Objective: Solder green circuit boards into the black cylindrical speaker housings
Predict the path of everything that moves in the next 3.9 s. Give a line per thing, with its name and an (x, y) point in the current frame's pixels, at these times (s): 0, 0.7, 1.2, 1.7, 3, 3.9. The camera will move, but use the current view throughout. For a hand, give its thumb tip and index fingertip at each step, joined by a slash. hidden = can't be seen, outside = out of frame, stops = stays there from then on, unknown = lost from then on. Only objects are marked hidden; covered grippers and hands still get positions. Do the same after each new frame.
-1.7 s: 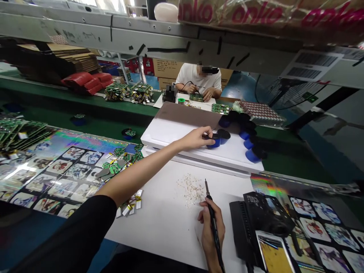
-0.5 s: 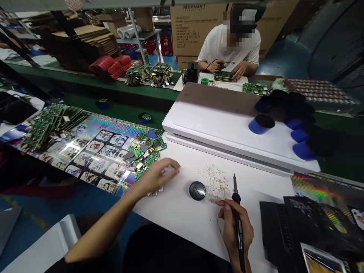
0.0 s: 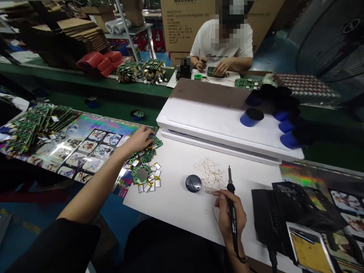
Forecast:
black soldering iron: (233, 210) (234, 213) (222, 207) (234, 209) (220, 204) (224, 197)
black and blue cylindrical speaker housing: (193, 184) (193, 184) (194, 184) (195, 184) (202, 183) (201, 183)
round green circuit board with battery: (151, 138) (185, 172) (201, 189) (211, 192) (203, 189) (203, 188)
left hand: (154, 139)/(154, 135) (185, 173)/(182, 164) (203, 193)/(200, 178) (200, 182)/(195, 179) (200, 186)/(200, 186) (201, 188)/(201, 189)
right hand: (220, 195)/(220, 192) (204, 201)/(224, 197) (200, 202)/(210, 191) (206, 201)/(224, 192) (203, 197)/(208, 184) (206, 189)/(212, 182)

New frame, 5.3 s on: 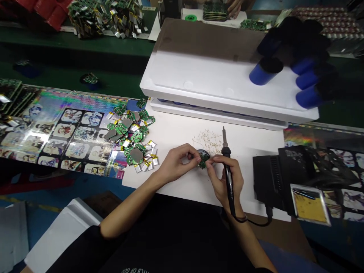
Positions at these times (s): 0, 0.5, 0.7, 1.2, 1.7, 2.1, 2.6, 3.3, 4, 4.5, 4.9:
black soldering iron: (228, 173) (259, 181) (262, 184) (248, 188) (243, 187) (243, 189) (243, 190) (221, 175) (222, 171) (253, 204) (245, 205)
right hand: (209, 165)/(215, 160) (247, 171)/(249, 164) (252, 173)/(248, 171) (233, 178)/(233, 176) (228, 178)/(228, 177) (227, 180)/(228, 178) (229, 180)/(230, 178) (204, 171)/(210, 158) (209, 167)/(210, 154) (238, 189)/(240, 185) (228, 189)/(228, 189)

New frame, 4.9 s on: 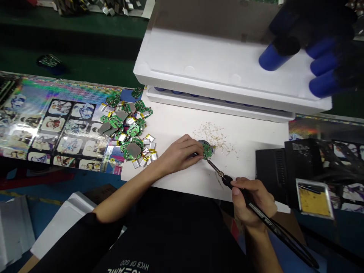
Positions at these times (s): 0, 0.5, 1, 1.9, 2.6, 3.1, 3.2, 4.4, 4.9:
black soldering iron: (249, 201) (247, 200) (244, 202) (271, 198) (252, 180) (242, 170) (233, 165) (242, 171) (240, 167)
black and blue cylindrical speaker housing: (205, 149) (205, 149) (205, 149) (205, 149) (201, 154) (184, 156) (162, 145) (107, 64) (104, 58)
round green circuit board with battery: (207, 152) (207, 151) (207, 151) (208, 151) (204, 156) (187, 159) (162, 145) (96, 51) (92, 44)
left hand: (204, 157)/(204, 157) (204, 157)/(203, 157) (204, 157)/(203, 158) (203, 160)/(203, 156) (196, 167)/(194, 157) (187, 167)/(186, 157) (165, 157)/(161, 145) (123, 77)/(111, 71) (118, 56)/(112, 45)
right hand: (232, 185)/(231, 184) (231, 183)/(229, 183) (228, 184)/(228, 185) (265, 186)/(266, 186) (242, 166)/(247, 162) (231, 158)/(233, 154) (222, 156)/(225, 151) (236, 161)/(234, 160) (233, 157)/(235, 153)

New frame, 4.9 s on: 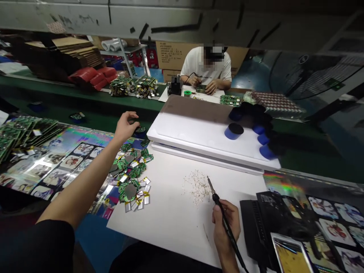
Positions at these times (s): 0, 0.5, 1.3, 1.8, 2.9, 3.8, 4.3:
black soldering iron: (224, 218) (222, 224) (219, 234) (220, 235) (226, 228) (221, 218) (230, 223)
black and blue cylindrical speaker housing: (234, 131) (234, 132) (166, 205) (173, 205) (184, 201) stops
round green circuit board with battery: hidden hidden hidden hidden (131, 187) (198, 197) (210, 206)
left hand: (140, 124)/(139, 118) (232, 142)/(235, 132) (163, 218)/(159, 209) (168, 216)/(167, 213) (135, 190)/(134, 187) (192, 210)/(200, 212) (175, 209)/(191, 198)

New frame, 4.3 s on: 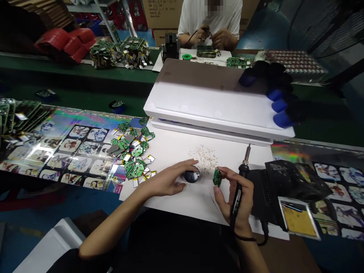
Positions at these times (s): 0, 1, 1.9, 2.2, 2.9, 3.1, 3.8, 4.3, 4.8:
black soldering iron: (239, 191) (216, 191) (221, 182) (222, 183) (219, 185) (218, 186) (247, 201) (242, 204) (239, 203)
black and blue cylindrical speaker housing: (192, 174) (197, 173) (199, 172) stops
round green circuit board with battery: (217, 177) (198, 177) stops
left hand: (181, 182)/(198, 172) (194, 173)/(192, 174) (199, 176)/(198, 178) (200, 177)/(198, 176) (198, 176)/(197, 177) (196, 176)/(196, 177) stops
right hand: (215, 187)/(228, 175) (202, 186)/(201, 176) (202, 174)/(208, 169) (202, 175)/(209, 170) (202, 180)/(206, 174) (203, 182)/(205, 176) (237, 192)/(235, 184) (232, 196)/(231, 193) (227, 195)/(226, 192)

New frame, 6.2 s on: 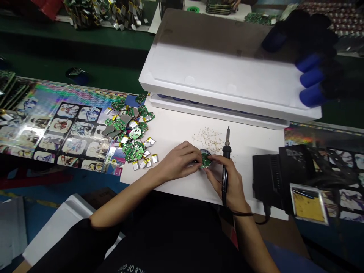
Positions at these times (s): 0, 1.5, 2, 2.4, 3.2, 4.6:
black soldering iron: (225, 171) (249, 187) (247, 187) (249, 188) (242, 182) (220, 178)
right hand: (207, 169)/(212, 156) (237, 175)/(235, 175) (234, 175)/(233, 176) (238, 175)/(236, 176) (229, 171)/(230, 162) (206, 168)/(209, 159)

